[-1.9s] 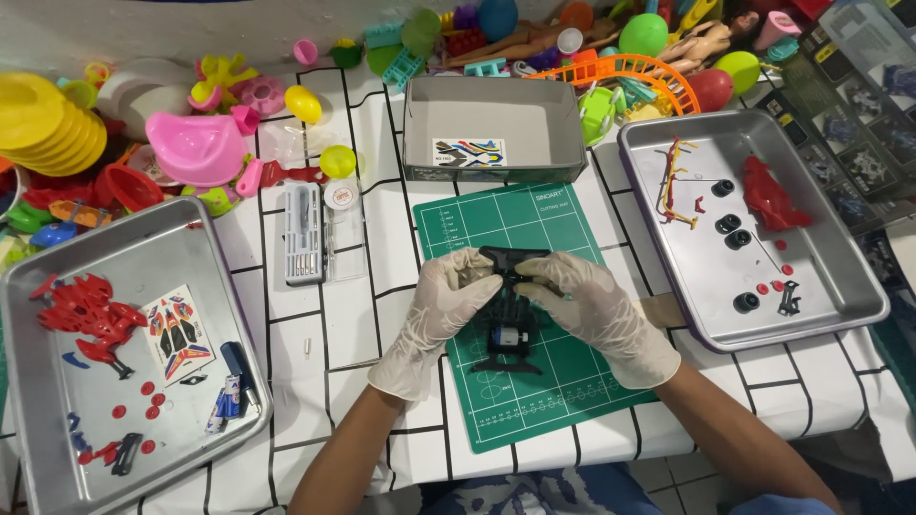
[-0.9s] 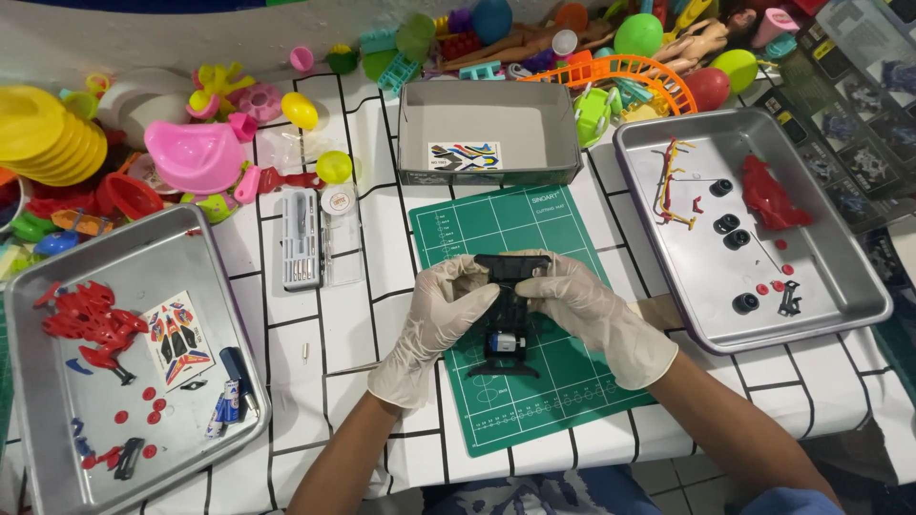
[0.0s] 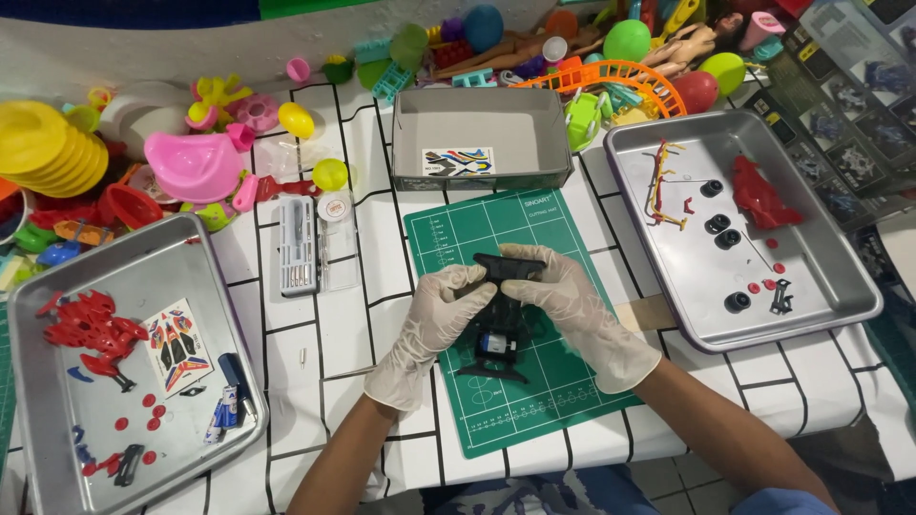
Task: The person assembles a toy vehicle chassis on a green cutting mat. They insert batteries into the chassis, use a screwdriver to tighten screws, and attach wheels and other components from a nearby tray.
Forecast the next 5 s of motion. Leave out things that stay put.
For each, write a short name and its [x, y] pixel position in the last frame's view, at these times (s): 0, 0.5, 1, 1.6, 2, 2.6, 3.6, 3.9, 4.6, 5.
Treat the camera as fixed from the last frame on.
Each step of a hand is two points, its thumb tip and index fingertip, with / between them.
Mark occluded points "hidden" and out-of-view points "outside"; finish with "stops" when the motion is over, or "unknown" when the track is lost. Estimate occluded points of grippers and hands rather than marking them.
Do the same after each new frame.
flat black gear cover: hidden [588, 315] [588, 315] [588, 315] [588, 315] [588, 315] [588, 315] [580, 313] [566, 304] [559, 293]
black battery holder clip: [780, 296] [785, 291] [788, 287] [814, 274] [812, 274] [791, 299] stops
left hand: [497, 287]/[489, 270] [484, 282]/[482, 270] [474, 280]/[470, 266] [477, 281]/[472, 269] [478, 282]/[477, 273] [481, 280]/[480, 271] stops
right hand: [498, 287]/[503, 250] [684, 266]/[683, 225] [791, 297]/[779, 268] [814, 277]/[815, 267] [836, 295]/[801, 266] [787, 249]/[792, 229] [689, 317]/[676, 290] [588, 327]/[587, 301] [591, 317]/[578, 288] [574, 306]/[564, 284]

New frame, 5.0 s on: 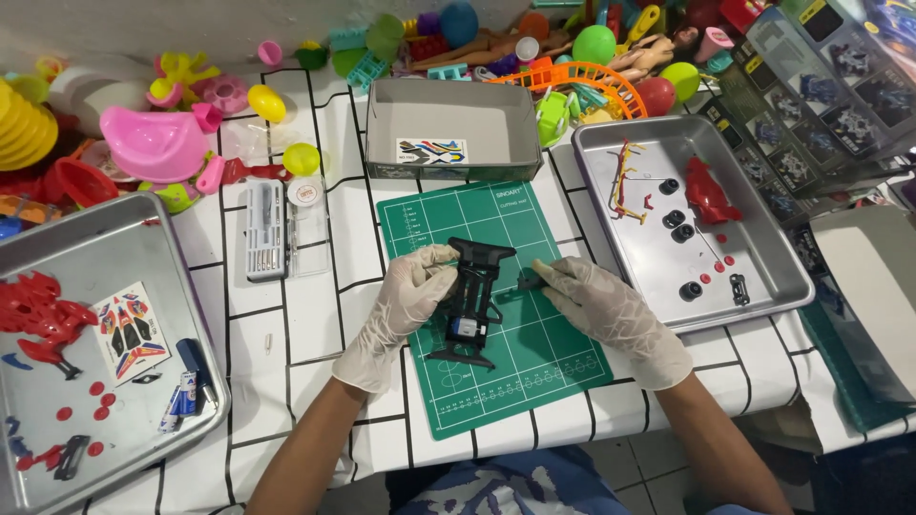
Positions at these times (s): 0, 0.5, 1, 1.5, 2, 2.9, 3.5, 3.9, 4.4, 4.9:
flat black gear cover: [531, 280] [517, 286] [513, 268] [481, 269] [477, 268] [474, 273] hidden hidden hidden hidden
left hand: [456, 268]/[460, 255] [455, 269]/[461, 253] [460, 269]/[464, 257] [463, 271]/[465, 263] [460, 271]/[466, 267] [465, 284]/[468, 272] [467, 284]/[464, 276] [461, 276]/[460, 272] [455, 277]/[456, 272] [460, 280]/[463, 281]
right hand: [545, 291]/[536, 270] [533, 295]/[520, 269] [518, 282]/[515, 260] [487, 279]/[481, 264] [492, 278]/[483, 254] [494, 284]/[488, 267] [494, 293]/[490, 272] [515, 267]/[506, 262] [490, 290]/[494, 276] [488, 281]/[495, 275]

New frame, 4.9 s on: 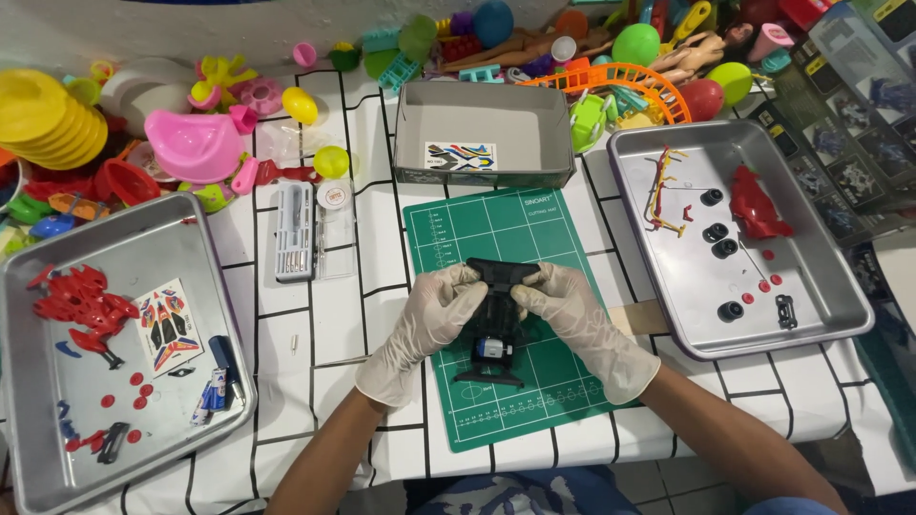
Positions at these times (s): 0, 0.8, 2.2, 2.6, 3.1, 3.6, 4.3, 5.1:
black toy car chassis: [495, 320] [494, 315] [504, 327] [504, 323] [497, 326] [478, 309] [494, 308] [528, 346]
black battery holder clip: [786, 310] [786, 310] [786, 310] [786, 310] [786, 310] [794, 300] [805, 285] [526, 327]
left hand: [482, 292]/[485, 293] [475, 279]/[476, 303] [489, 300]/[480, 316] [492, 294]/[483, 314] [483, 292]/[479, 307] [464, 281]/[451, 285] [503, 379]/[455, 314] [515, 420]/[505, 342]
right hand: [511, 293]/[518, 287] [510, 286]/[511, 282] [528, 305]/[522, 302] [505, 308]/[506, 288] [503, 306]/[505, 288] [721, 324]/[711, 292] [811, 301]/[803, 276] [534, 334]/[524, 320]

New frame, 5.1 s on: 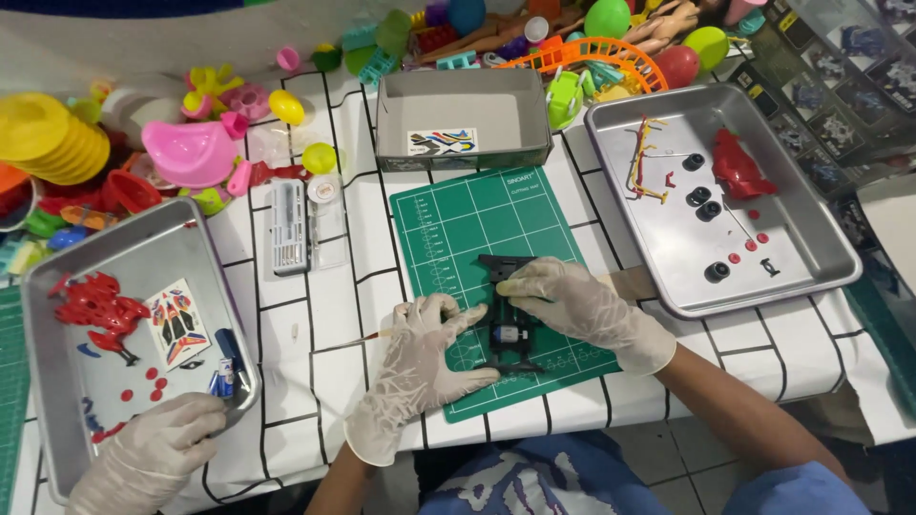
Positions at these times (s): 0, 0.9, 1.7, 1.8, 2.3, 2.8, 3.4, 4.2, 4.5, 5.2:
left hand: [498, 382]/[486, 309] [498, 378]/[488, 311] [498, 379]/[487, 310] [498, 378]/[487, 309] [496, 379]/[486, 311] [498, 379]/[484, 312] [500, 380]/[484, 308] [505, 378]/[491, 298] [500, 379]/[482, 306] [504, 351]/[470, 255]
right hand: [513, 300]/[502, 288] [507, 308]/[492, 292] [508, 303]/[494, 289] [507, 304]/[493, 290] [510, 307]/[497, 297] [552, 298]/[524, 290] [550, 304]/[523, 290] [551, 312]/[523, 303] [618, 312]/[602, 289] [747, 198]/[765, 184]

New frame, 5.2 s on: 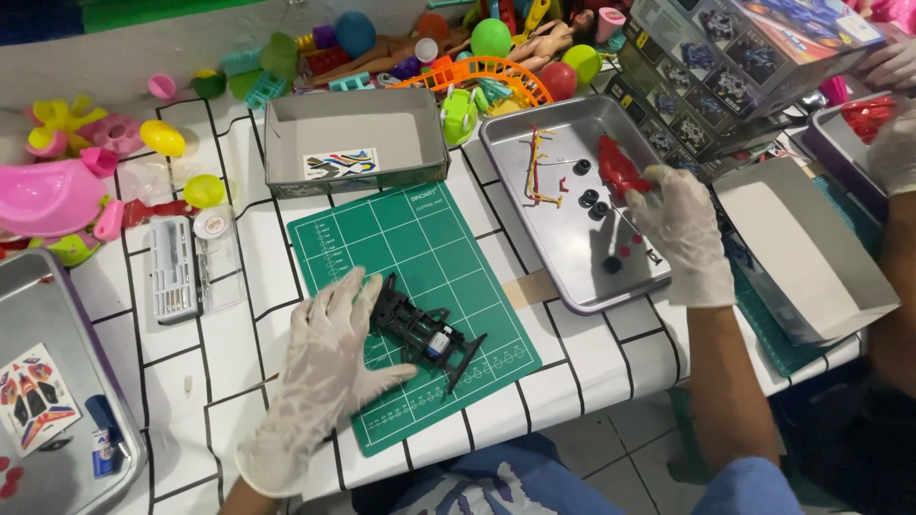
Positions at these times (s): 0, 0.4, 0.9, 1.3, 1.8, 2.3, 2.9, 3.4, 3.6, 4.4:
black toy wheel: [588, 199] [588, 199] [588, 199] [588, 199] [588, 199] [586, 184] [440, 331] [378, 492] [396, 494] [407, 504]
thin metal axle: [622, 219] [622, 219] [622, 219] [622, 219] hidden hidden [466, 351] [423, 466] [425, 470] hidden
left hand: [420, 371]/[372, 277] [434, 384]/[374, 287] [425, 383]/[398, 295] [410, 396]/[374, 313] [562, 238]/[547, 215] [587, 196]/[588, 182] [452, 346]/[444, 325] [393, 487]/[386, 469] [415, 491]/[404, 467] [414, 499]/[403, 486]
right hand: [626, 196]/[640, 182] [636, 185]/[646, 165] [636, 202]/[641, 186] [629, 207]/[636, 186] [625, 219]/[624, 209] [654, 210]/[639, 202] [492, 364]/[465, 369] [427, 410]/[439, 431] [441, 407]/[472, 435] [431, 436]/[466, 454]

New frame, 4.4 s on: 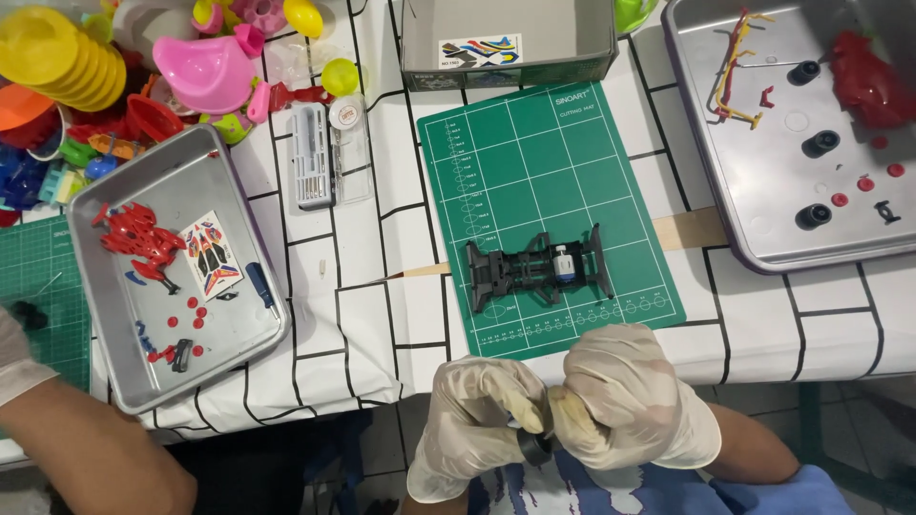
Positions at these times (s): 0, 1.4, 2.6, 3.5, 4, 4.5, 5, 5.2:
black toy wheel: [535, 442] [522, 407] [509, 395] hidden hidden hidden hidden hidden
thin metal axle: hidden hidden hidden [601, 309] [594, 293] [597, 290] hidden hidden
left hand: [545, 441]/[532, 423] [522, 406]/[526, 390] [502, 403]/[498, 386] [555, 308]/[530, 230] [553, 300]/[550, 238] stops
right hand: [568, 380]/[604, 408] [548, 386]/[553, 391] [553, 404]/[544, 389] [618, 343]/[625, 315] [604, 332]/[616, 305] [611, 328]/[622, 304] [582, 310]/[599, 286] [581, 306]/[597, 284]

